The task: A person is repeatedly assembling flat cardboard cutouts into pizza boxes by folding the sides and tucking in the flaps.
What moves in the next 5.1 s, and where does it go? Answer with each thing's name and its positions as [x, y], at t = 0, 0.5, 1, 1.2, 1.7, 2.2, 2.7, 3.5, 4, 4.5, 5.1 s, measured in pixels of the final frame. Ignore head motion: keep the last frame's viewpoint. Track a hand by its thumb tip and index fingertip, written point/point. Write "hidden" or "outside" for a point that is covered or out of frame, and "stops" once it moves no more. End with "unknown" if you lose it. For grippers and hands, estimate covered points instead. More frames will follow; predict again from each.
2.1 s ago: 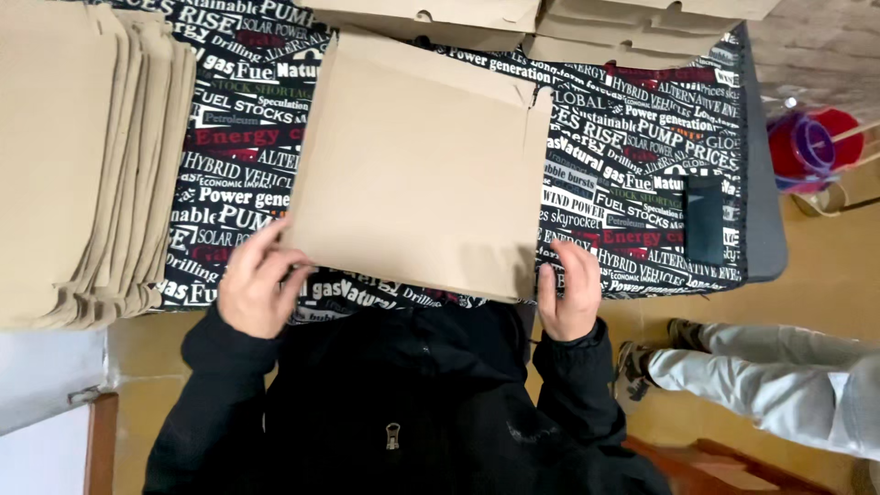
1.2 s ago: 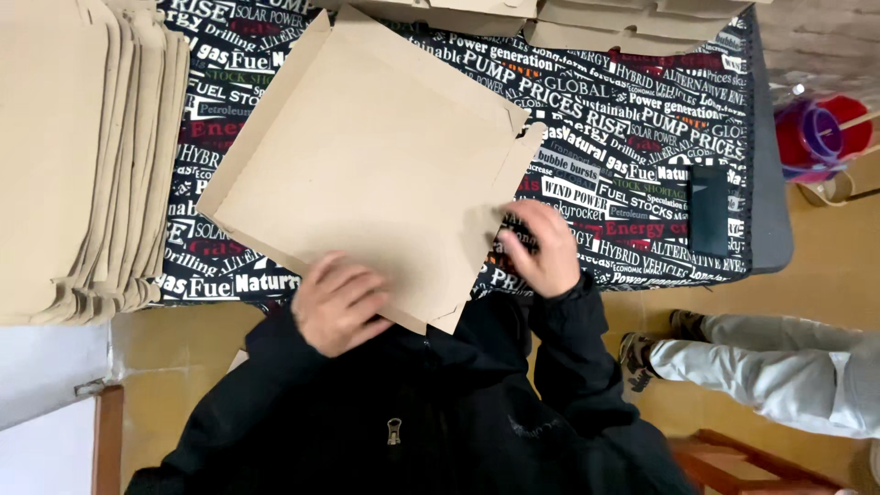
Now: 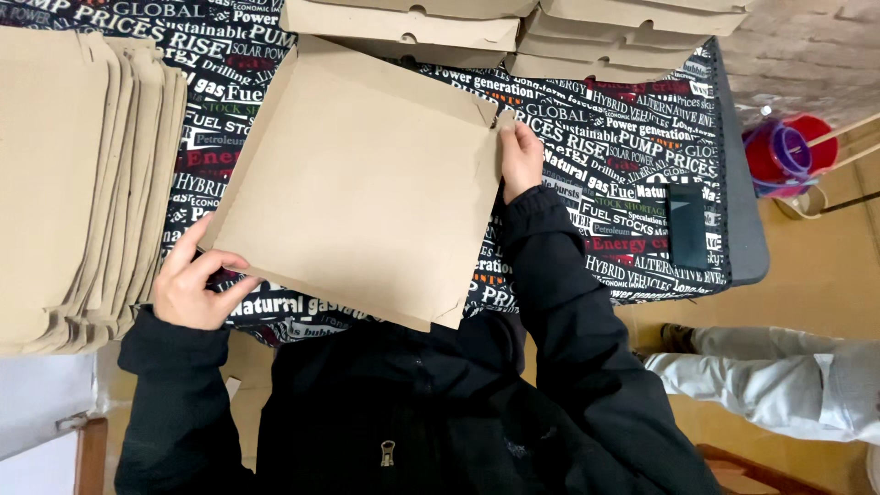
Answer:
plain cardboard pizza box tray: [362, 183] [355, 184] [355, 185] [353, 183] [411, 200] [488, 198] [526, 214] stops
cardboard pizza box lid with holes: [30, 186] [30, 186] [30, 186] [30, 186] [30, 186] [30, 186] [30, 186] outside outside [111, 209] [220, 197]
left hand: [253, 273]/[238, 270] [252, 276]/[237, 269] [254, 274]/[238, 271] [254, 273]/[238, 268] [309, 291]/[298, 277] [399, 283]/[381, 274] [411, 296]/[401, 268] [9, 291]/[27, 307] [12, 283]/[20, 285] [219, 359]/[208, 358] [228, 360]/[206, 366]
right hand: [506, 126]/[497, 133] [500, 114]/[498, 106] [496, 105]/[486, 101] [497, 105]/[476, 107] [545, 98]/[515, 100] [624, 101]/[608, 107] [527, 285]/[535, 236] [518, 306]/[525, 279] [421, 321]/[413, 305] [326, 291]/[319, 238] [315, 280]/[328, 268]

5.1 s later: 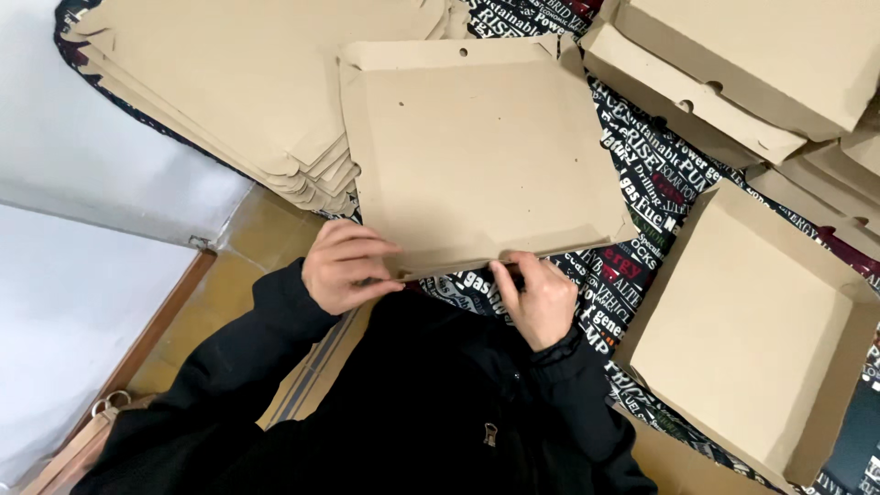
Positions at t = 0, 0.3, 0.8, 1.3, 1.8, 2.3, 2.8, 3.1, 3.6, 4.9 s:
cardboard pizza box lid with holes: [478, 158] [481, 156] [494, 157] [438, 126] [428, 153] [462, 232] [462, 231] [457, 220] [509, 204] [549, 218]
left hand: [407, 284]/[386, 278] [411, 274]/[392, 269] [420, 279]/[401, 273] [312, 183]/[301, 182] [288, 196]/[292, 194] [290, 216]/[297, 219] [281, 216]/[289, 218] [287, 211]/[293, 210] [382, 265]/[378, 263] [493, 77]/[490, 85]
right hand: [490, 263]/[505, 259] [484, 272]/[494, 266] [486, 271]/[496, 267] [545, 294]/[556, 274] [560, 276]/[580, 247] [644, 243]/[642, 237] [665, 247]/[635, 223] [668, 238]/[632, 212] [615, 335]/[627, 300] [549, 356]/[538, 344]

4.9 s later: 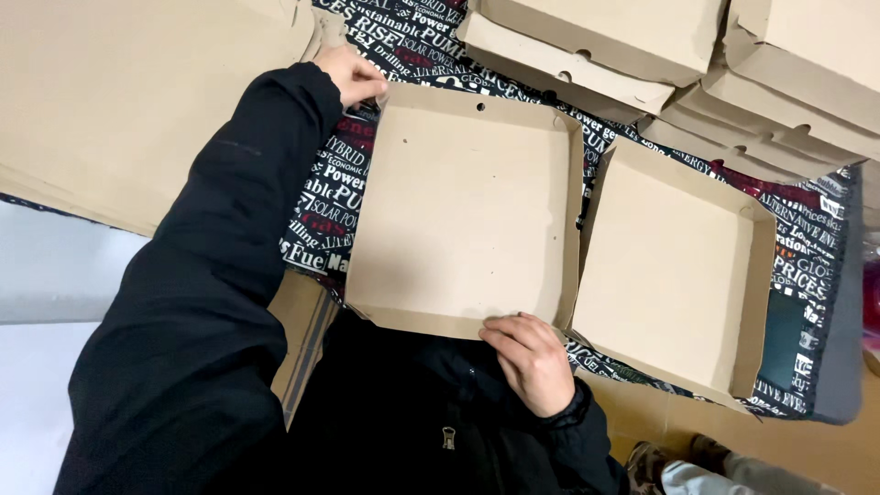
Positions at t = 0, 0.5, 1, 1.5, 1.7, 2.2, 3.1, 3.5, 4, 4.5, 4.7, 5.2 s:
plain cardboard pizza box tray: [671, 271] [671, 271] [671, 271] [677, 275] [673, 275] [713, 300] [733, 215] [548, 231] [531, 229] [532, 225] [529, 230] [526, 215]
cardboard pizza box lid with holes: [465, 210] [464, 211] [462, 215] [464, 219] [457, 208] [431, 213] [505, 228] [417, 276] hidden hidden hidden hidden
left hand: [385, 84]/[385, 92] [391, 85]/[384, 86] [387, 98]/[377, 97] [367, 226]/[355, 201] [348, 216]/[347, 184] [325, 196]/[335, 167] [414, 204]/[409, 174] [435, 210]/[440, 197] [407, 308]/[410, 262] [448, 110]/[438, 109] [495, 98]/[459, 108] [491, 80]/[484, 93]
right hand: [492, 343]/[480, 334] [491, 343]/[480, 334] [484, 355]/[485, 329] [694, 391]/[639, 380] [668, 380]/[638, 388] [711, 417]/[731, 402] [640, 339]/[728, 324] [503, 335]/[506, 307] [479, 333]/[473, 303] [505, 339]/[545, 304] [603, 346]/[654, 330] [596, 332]/[623, 309]

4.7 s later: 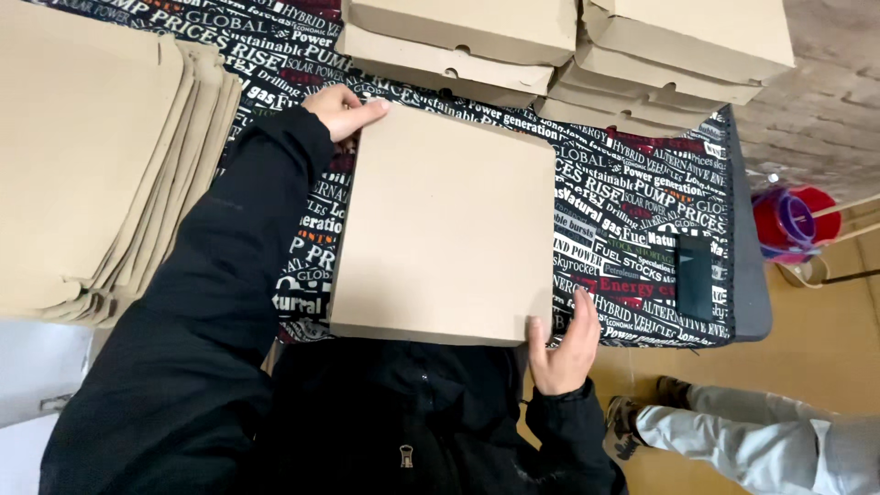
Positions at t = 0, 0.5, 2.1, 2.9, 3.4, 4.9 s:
plain cardboard pizza box tray: [447, 223] [441, 209] [474, 19] outside outside outside
plain cardboard pizza box tray: [62, 151] [62, 151] [62, 151] [62, 151] [62, 151] outside
left hand: [387, 100]/[357, 116] [380, 84]/[379, 97] unknown
right hand: [538, 318]/[579, 292] [531, 306]/[552, 279] [554, 142]/[567, 91] [530, 27]/outside [524, 57]/outside [501, 249]/[500, 233]

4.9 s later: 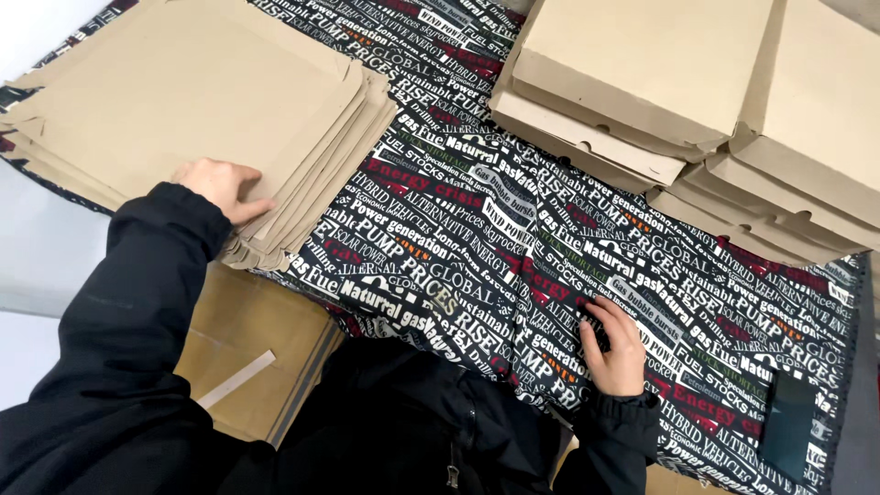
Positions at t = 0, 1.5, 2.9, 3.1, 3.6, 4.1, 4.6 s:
plain cardboard pizza box tray: [186, 103] [498, 274] [506, 271] [507, 275] [503, 272] [566, 288] [575, 266]
left hand: [267, 201]/[255, 175] [389, 364]/[407, 336] [404, 359]/[407, 339] [393, 334]/[396, 332] [380, 270]/[382, 271] [463, 380]/[481, 350] [456, 349]/[458, 348]
right hand: [584, 320]/[587, 304] [562, 399]/[580, 370] [541, 399]/[558, 399] [534, 424]/[553, 406] [557, 405]/[557, 390] [532, 389]/[540, 389] [514, 347]/[522, 349]

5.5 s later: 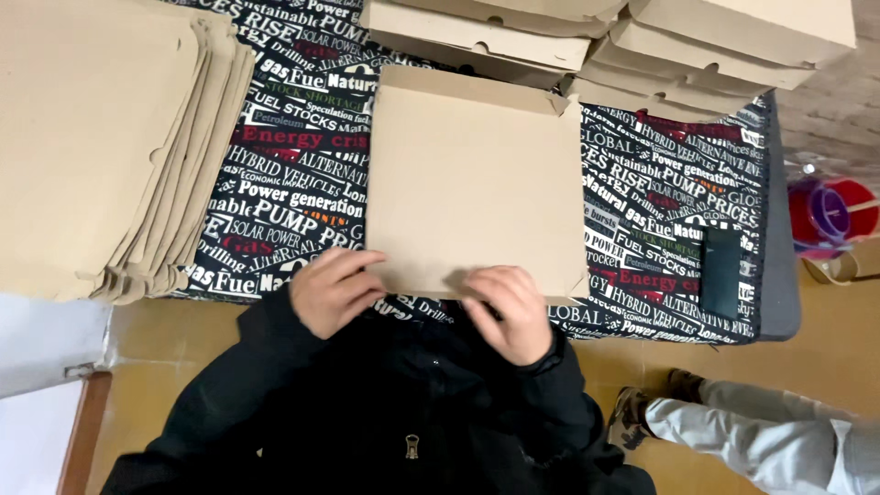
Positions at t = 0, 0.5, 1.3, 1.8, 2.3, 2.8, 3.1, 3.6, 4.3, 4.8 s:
plain cardboard pizza box tray: [476, 186] [445, 195] [448, 195] [512, 195] [547, 222] stops
cardboard pizza box lid with holes: [69, 138] [69, 138] [69, 138] [69, 138] [69, 138] outside outside [160, 176] [228, 192] [242, 185]
left hand: [382, 291]/[379, 287] [296, 271]/[295, 269] [301, 275]/[300, 271] [397, 280]/[395, 276] [395, 271]/[399, 249] [124, 262]/[92, 250] [46, 245]/[69, 262] [252, 300]/[261, 292] [276, 332]/[264, 326] [280, 321]/[268, 302]
right hand: [465, 296]/[465, 283] [578, 161]/[581, 154] [551, 142]/[550, 123] [636, 257]/[645, 229] [486, 332]/[485, 309] [488, 283]/[497, 261] [504, 289]/[511, 274] [378, 285]/[379, 241] [354, 268]/[361, 261] [344, 281]/[345, 267]

